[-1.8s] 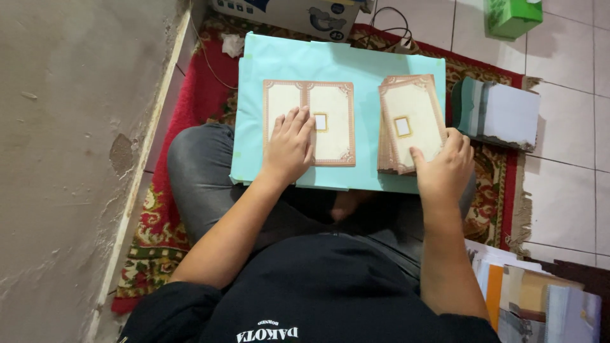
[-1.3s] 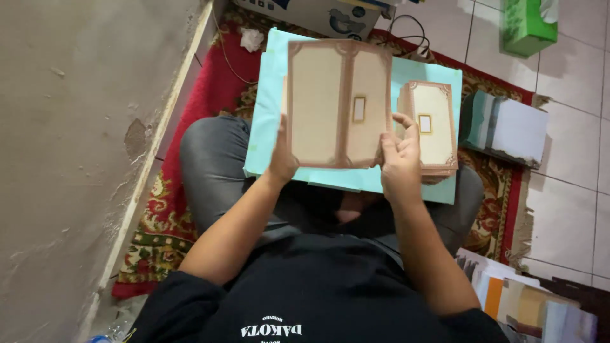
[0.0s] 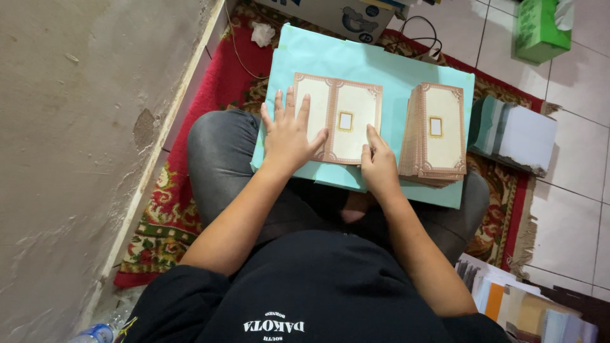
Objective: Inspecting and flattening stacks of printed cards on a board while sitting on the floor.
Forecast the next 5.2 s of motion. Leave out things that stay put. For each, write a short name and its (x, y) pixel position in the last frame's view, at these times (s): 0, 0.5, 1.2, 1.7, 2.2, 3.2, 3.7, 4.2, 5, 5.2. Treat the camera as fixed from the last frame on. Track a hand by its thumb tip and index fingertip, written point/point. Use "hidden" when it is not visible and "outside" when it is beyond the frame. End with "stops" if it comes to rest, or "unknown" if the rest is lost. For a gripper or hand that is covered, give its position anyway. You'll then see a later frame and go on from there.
left hand: (327, 131)/(308, 99) (325, 133)/(307, 98) (322, 127)/(307, 99) (317, 127)/(306, 100) (315, 126)/(305, 99) (338, 103)/(332, 75) outside/(528, 338) (464, 335)/(488, 335) (464, 285)/(471, 277) (391, 168)/(407, 167)
right hand: (366, 145)/(368, 123) (336, 141)/(331, 109) (330, 128)/(330, 99) (332, 118)/(324, 88) (328, 121)/(325, 92) (347, 116)/(357, 90) stops

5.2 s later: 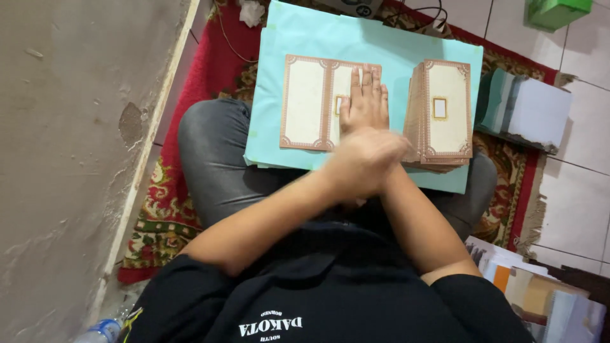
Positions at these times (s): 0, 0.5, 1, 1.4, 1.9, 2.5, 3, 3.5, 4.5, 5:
cream folded card with brown ornate border: (447, 110) (447, 110) (447, 110) (447, 110) (444, 112) (423, 98) (337, 99) stops
left hand: (394, 153)/(410, 152) (339, 118)/(337, 87) (336, 79)/(331, 49) (326, 120)/(331, 88) (327, 119)/(331, 87) (309, 103)/(318, 88) (301, 96)/(292, 69) (326, 114)/(306, 79) stops
right hand: (345, 99)/(356, 67) (345, 102)/(354, 72) (345, 100)/(353, 73) (342, 100)/(353, 74) (439, 127)/(478, 115) (443, 123)/(455, 124) (370, 116)/(387, 90) (373, 118)/(390, 92) (336, 111)/(330, 78) (341, 89)/(342, 59)

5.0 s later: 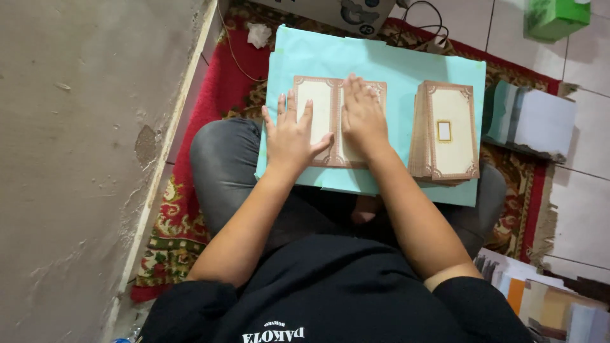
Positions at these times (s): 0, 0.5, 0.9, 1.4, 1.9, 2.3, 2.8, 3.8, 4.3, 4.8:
cream folded card with brown ornate border: (451, 131) (451, 131) (451, 131) (451, 131) (451, 131) (455, 132) (437, 135) (342, 122) stops
left hand: (331, 137)/(310, 103) (344, 109)/(338, 84) (344, 154)/(345, 124) (345, 114)/(337, 84) (330, 149)/(336, 117) (328, 149)/(335, 118) (328, 144)/(334, 123) (327, 136)/(311, 106) (327, 135)/(310, 106) (326, 135)/(306, 104)
right hand: (344, 109)/(345, 81) (363, 132)/(374, 105) (362, 130)/(374, 104) (362, 130)/(374, 104) (392, 144)/(395, 123) (436, 151)/(490, 135) (455, 156)/(472, 154) (369, 130)/(391, 104) stops

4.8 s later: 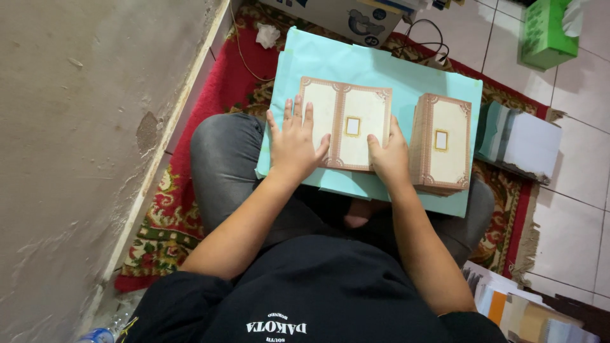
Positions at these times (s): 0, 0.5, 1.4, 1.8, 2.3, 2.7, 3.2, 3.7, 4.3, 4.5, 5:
left hand: (328, 136)/(310, 105) (326, 137)/(309, 104) (326, 135)/(307, 104) (352, 110)/(346, 82) (332, 143)/(331, 114) (331, 144)/(331, 114) (329, 141)/(327, 110) (348, 109)/(342, 83) (331, 139)/(331, 109) stops
right hand: (367, 136)/(390, 113) (337, 141)/(333, 113) (361, 134)/(369, 107) (359, 133)/(369, 107) (354, 136)/(367, 109) (337, 114)/(340, 88) (336, 123)/(333, 97) (364, 132)/(377, 110) (343, 148)/(355, 122) (335, 131)/(340, 103) (354, 153)/(368, 125)

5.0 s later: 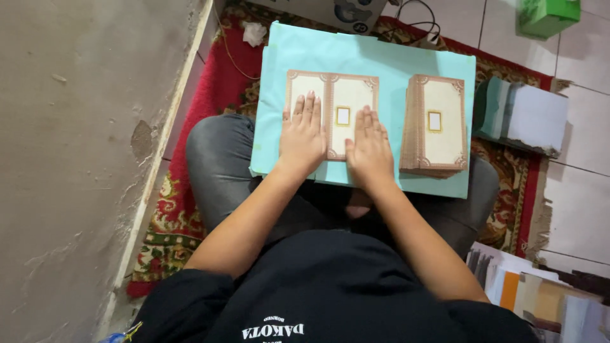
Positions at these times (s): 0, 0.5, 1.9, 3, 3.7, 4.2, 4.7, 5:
cream folded card with brown ornate border: (441, 122) (441, 122) (420, 110) (336, 113) (334, 114) (334, 114) (331, 118) (331, 118)
left hand: (323, 127)/(318, 99) (340, 106)/(332, 77) (314, 123)/(319, 102) (320, 129)/(298, 98) stops
right hand: (347, 142)/(359, 113) (348, 144)/(360, 115) (429, 138)/(438, 126) (370, 131)/(387, 104) (360, 144)/(379, 110) (335, 139)/(324, 110) (327, 130)/(323, 102) (352, 111)/(366, 84)

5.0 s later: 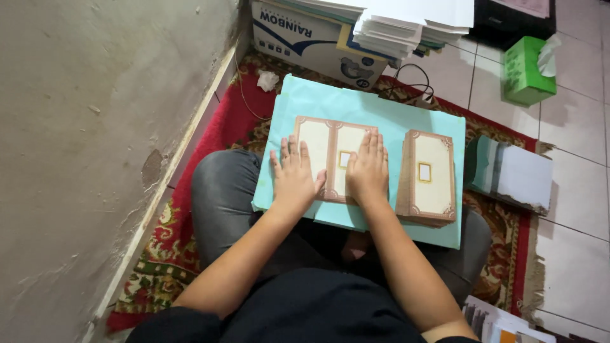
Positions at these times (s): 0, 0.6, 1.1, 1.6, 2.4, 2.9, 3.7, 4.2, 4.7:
left hand: (323, 172)/(303, 143) (334, 136)/(332, 114) (324, 132)/(325, 108) (328, 130)/(324, 106) (337, 188)/(339, 161) (345, 142)/(340, 117) (341, 158)/(340, 133) (338, 149)/(340, 127) (331, 181)/(334, 156)
right hand: (353, 156)/(367, 134) (349, 161)/(362, 139) (328, 149)/(330, 119) (324, 173)/(325, 148) (352, 161)/(367, 138) (353, 160)/(368, 138) (352, 159)/(366, 138) (352, 159)/(367, 138) (344, 174)/(350, 153)

